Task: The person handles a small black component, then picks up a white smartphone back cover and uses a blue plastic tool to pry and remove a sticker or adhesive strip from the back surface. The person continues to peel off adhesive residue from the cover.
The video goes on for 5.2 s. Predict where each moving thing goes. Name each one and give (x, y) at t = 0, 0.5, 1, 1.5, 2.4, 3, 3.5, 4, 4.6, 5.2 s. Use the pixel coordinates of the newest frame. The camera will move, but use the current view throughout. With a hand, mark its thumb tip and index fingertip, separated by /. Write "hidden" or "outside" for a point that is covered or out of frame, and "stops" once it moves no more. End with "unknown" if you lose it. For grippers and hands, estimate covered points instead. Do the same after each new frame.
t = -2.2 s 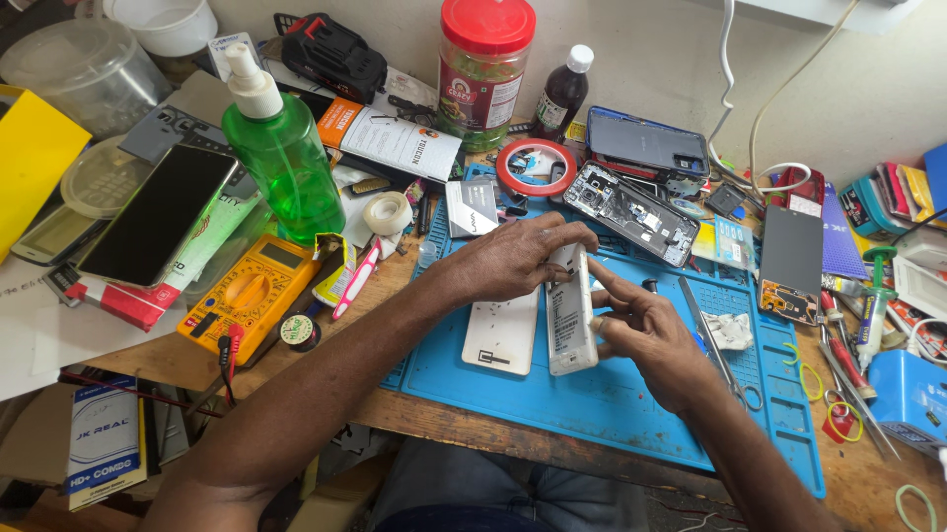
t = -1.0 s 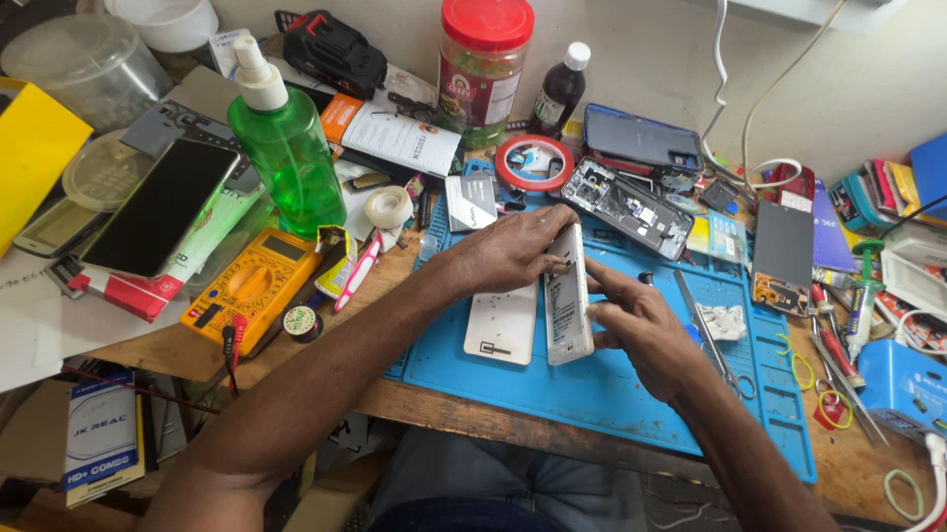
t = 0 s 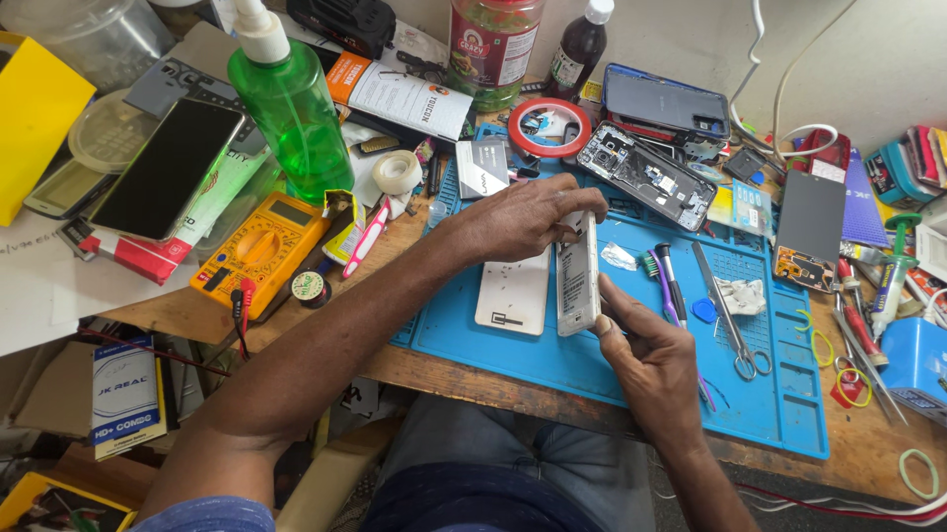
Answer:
left hand: (572, 241)/(602, 221) (571, 242)/(598, 223) (557, 316)/(597, 249) (566, 313)/(592, 252) (579, 301)/(598, 246) (576, 298)/(610, 193) (574, 301)/(586, 188) stops
right hand: (600, 327)/(603, 279) (595, 327)/(601, 286) (588, 329)/(589, 288) (585, 330)/(593, 276) (592, 327)/(599, 265) (596, 326)/(596, 266) (590, 301)/(593, 260) (601, 276)/(590, 245) stops

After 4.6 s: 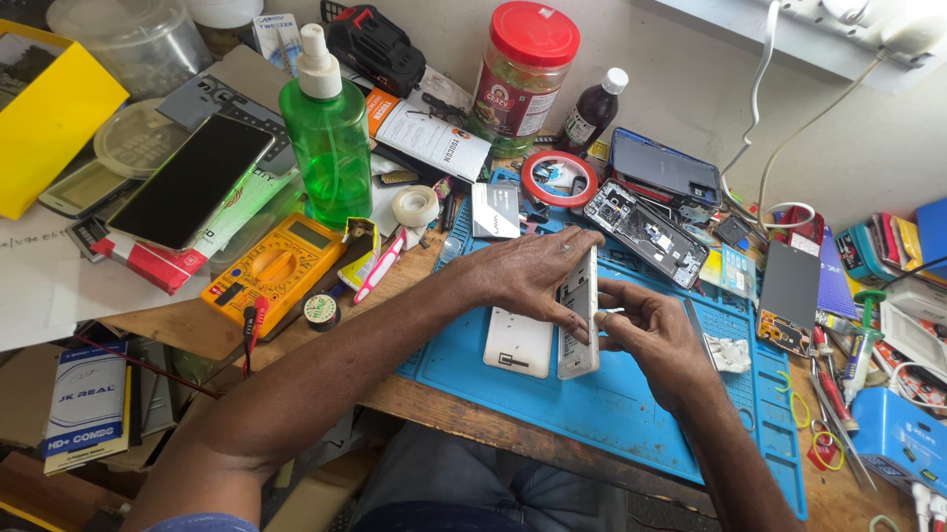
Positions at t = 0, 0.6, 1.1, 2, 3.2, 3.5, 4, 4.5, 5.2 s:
left hand: (579, 348)/(597, 240) (580, 347)/(595, 238) (581, 349)/(597, 238) (580, 351)/(596, 245) (581, 351)/(599, 245) (581, 354)/(597, 246) (581, 354)/(598, 252) (577, 313)/(599, 253) (572, 299)/(597, 239)
right hand: (598, 319)/(590, 287) (602, 319)/(590, 289) (603, 317)/(589, 289) (604, 296)/(589, 289) (604, 276)/(596, 282) (602, 272)/(598, 279) (607, 265)/(600, 269) (608, 278)/(592, 275) (610, 296)/(595, 275)

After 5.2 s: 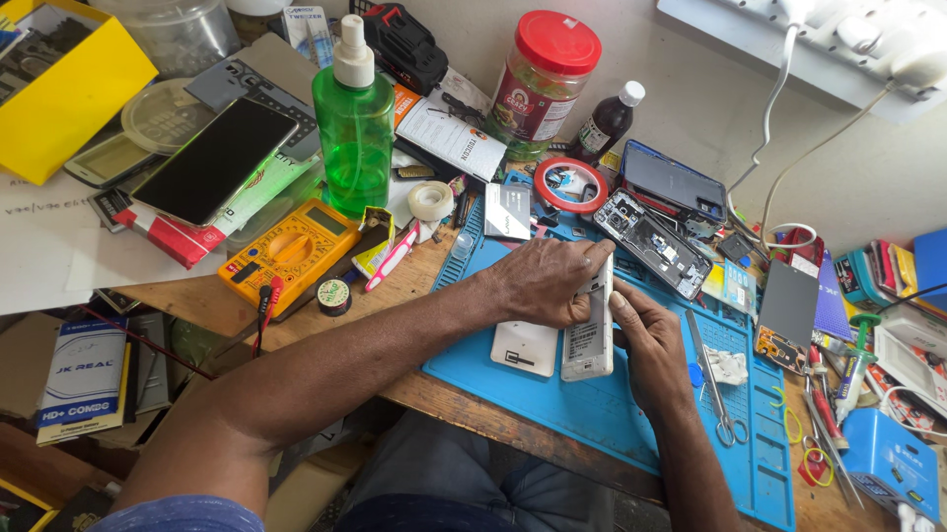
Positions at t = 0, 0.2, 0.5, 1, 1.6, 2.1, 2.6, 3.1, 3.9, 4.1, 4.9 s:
white smartphone body: (589, 318) (589, 317) (589, 318) (586, 321) (574, 327) (579, 328) (576, 334) (571, 328) (599, 341) (611, 334) (607, 344)
white phone back cover: (525, 340) (525, 340) (525, 340) (525, 340) (525, 340) (525, 340) (525, 340) (521, 329) (558, 371) stops
blue plastic pry pick: (695, 375) (695, 375) (695, 375) (695, 375) (695, 375) (698, 385) (698, 396) (486, 421) (624, 432) (647, 422) (623, 311)
metal scissors: (713, 387) (713, 387) (713, 387) (713, 387) (713, 387) (713, 387) (712, 368) (712, 392) stops
left hand: (577, 299)/(604, 243) (576, 297)/(604, 241) (575, 296)/(602, 239) (574, 300)/(606, 243) (572, 308)/(600, 269) (574, 324)/(608, 268) (573, 327)/(601, 278) (573, 317)/(596, 274) (567, 308)/(579, 286) (567, 311)/(575, 291) (579, 325)/(593, 314)
right hand: (614, 298)/(600, 277) (614, 297)/(599, 277) (615, 299)/(602, 278) (608, 307)/(598, 278) (750, 395)/(748, 378) (681, 397)/(692, 379) (697, 404)/(715, 387) (482, 440)/(499, 424) (615, 445)/(626, 429) (640, 435)/(648, 418) (627, 327)/(634, 308)

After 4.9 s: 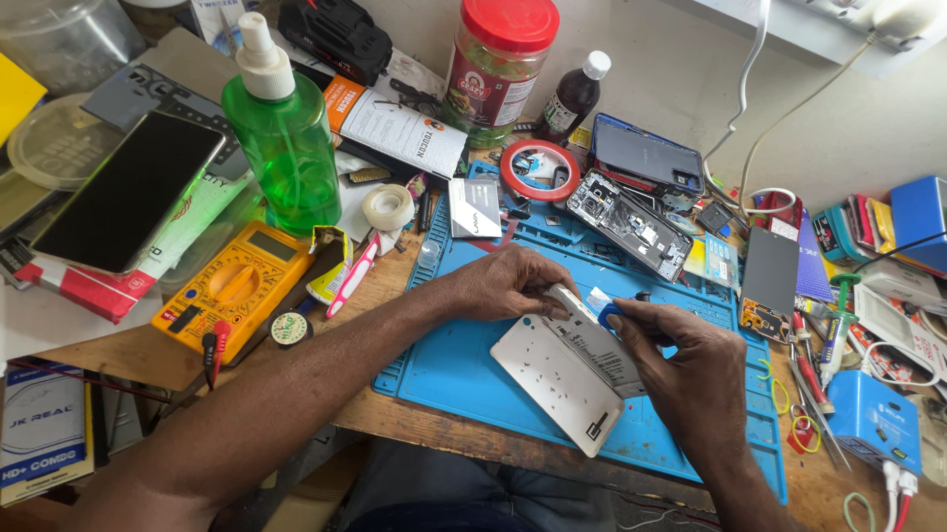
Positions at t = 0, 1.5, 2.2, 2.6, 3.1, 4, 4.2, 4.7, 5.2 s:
white smartphone body: (596, 340) (578, 330) (585, 339) (575, 341) (585, 334) (596, 342) (589, 337) (587, 334) (596, 337)
blue plastic pry pick: (608, 315) (569, 298) (560, 294) (556, 293) (617, 319) (603, 310) (607, 318) (622, 323) (625, 322)
left hand: (565, 323)/(580, 309) (564, 319)/(583, 305) (559, 325)/(581, 297) (556, 315)/(553, 282) (555, 312)/(543, 288) (552, 308)/(539, 295) (550, 302)/(540, 292) (560, 322)/(543, 286) (585, 326)/(585, 303)
right hand: (616, 323)/(621, 302) (578, 306)/(585, 296) (576, 299)/(574, 278) (570, 299)/(568, 279) (620, 325)/(624, 302) (602, 316)/(597, 300) (614, 327)/(605, 307) (620, 327)/(617, 312) (624, 328)/(625, 307)

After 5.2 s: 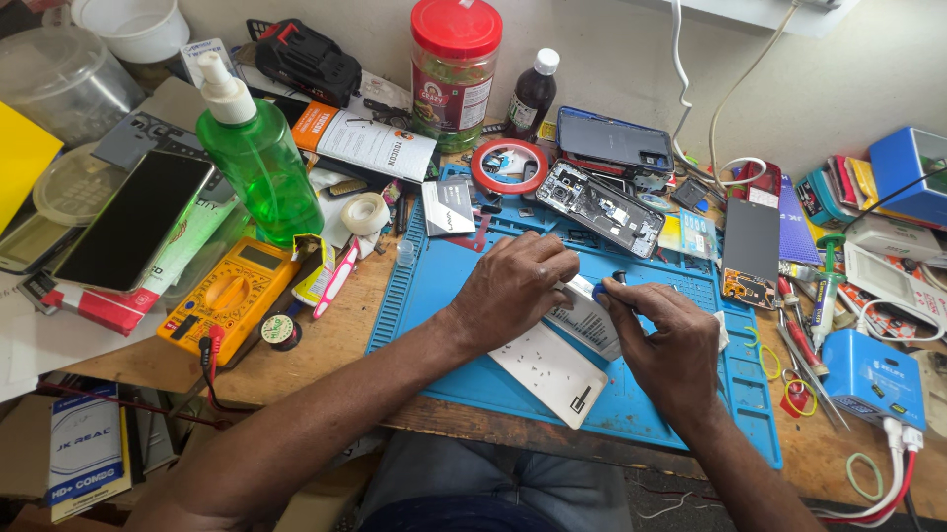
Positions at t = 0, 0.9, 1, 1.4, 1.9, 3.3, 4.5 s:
blue plastic pry pick: (599, 293) (584, 288) (574, 284) (577, 283) (644, 309) (638, 340) (643, 341)
left hand: (570, 304)/(566, 281) (571, 309)/(559, 287) (572, 308)/(558, 286) (572, 310)/(564, 287) (566, 310)/(558, 293) (589, 330)/(594, 316) (595, 330)/(604, 315)
right hand: (606, 302)/(605, 282) (589, 294)/(589, 276) (584, 295)/(585, 277) (583, 289)/(575, 273) (647, 311)/(649, 293) (644, 347)/(646, 333) (647, 352)/(651, 330)

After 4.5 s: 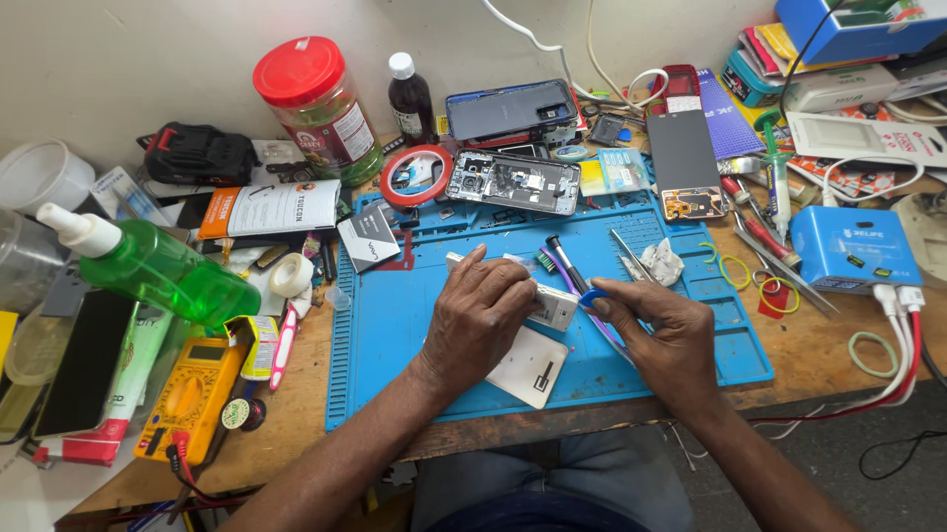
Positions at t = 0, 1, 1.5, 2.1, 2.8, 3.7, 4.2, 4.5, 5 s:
blue plastic pry pick: (592, 299) (607, 302) (584, 308) (581, 307) (574, 306) (583, 311) (573, 304) stops
left hand: (537, 306)/(537, 289) (533, 307)/(540, 298) (564, 334)/(545, 290) (570, 332)/(545, 291) (563, 347)/(547, 291) (563, 351)/(549, 294) (566, 351)/(550, 295) (563, 348)/(550, 296) (561, 344)/(548, 294)
right hand: (599, 309)/(598, 284) (602, 312)/(608, 285) (581, 318)/(588, 297) (579, 317)/(587, 297) (578, 309)/(571, 294) (581, 319)/(584, 311) (578, 314)/(572, 299) (574, 310)/(567, 298) (573, 306)/(569, 299)

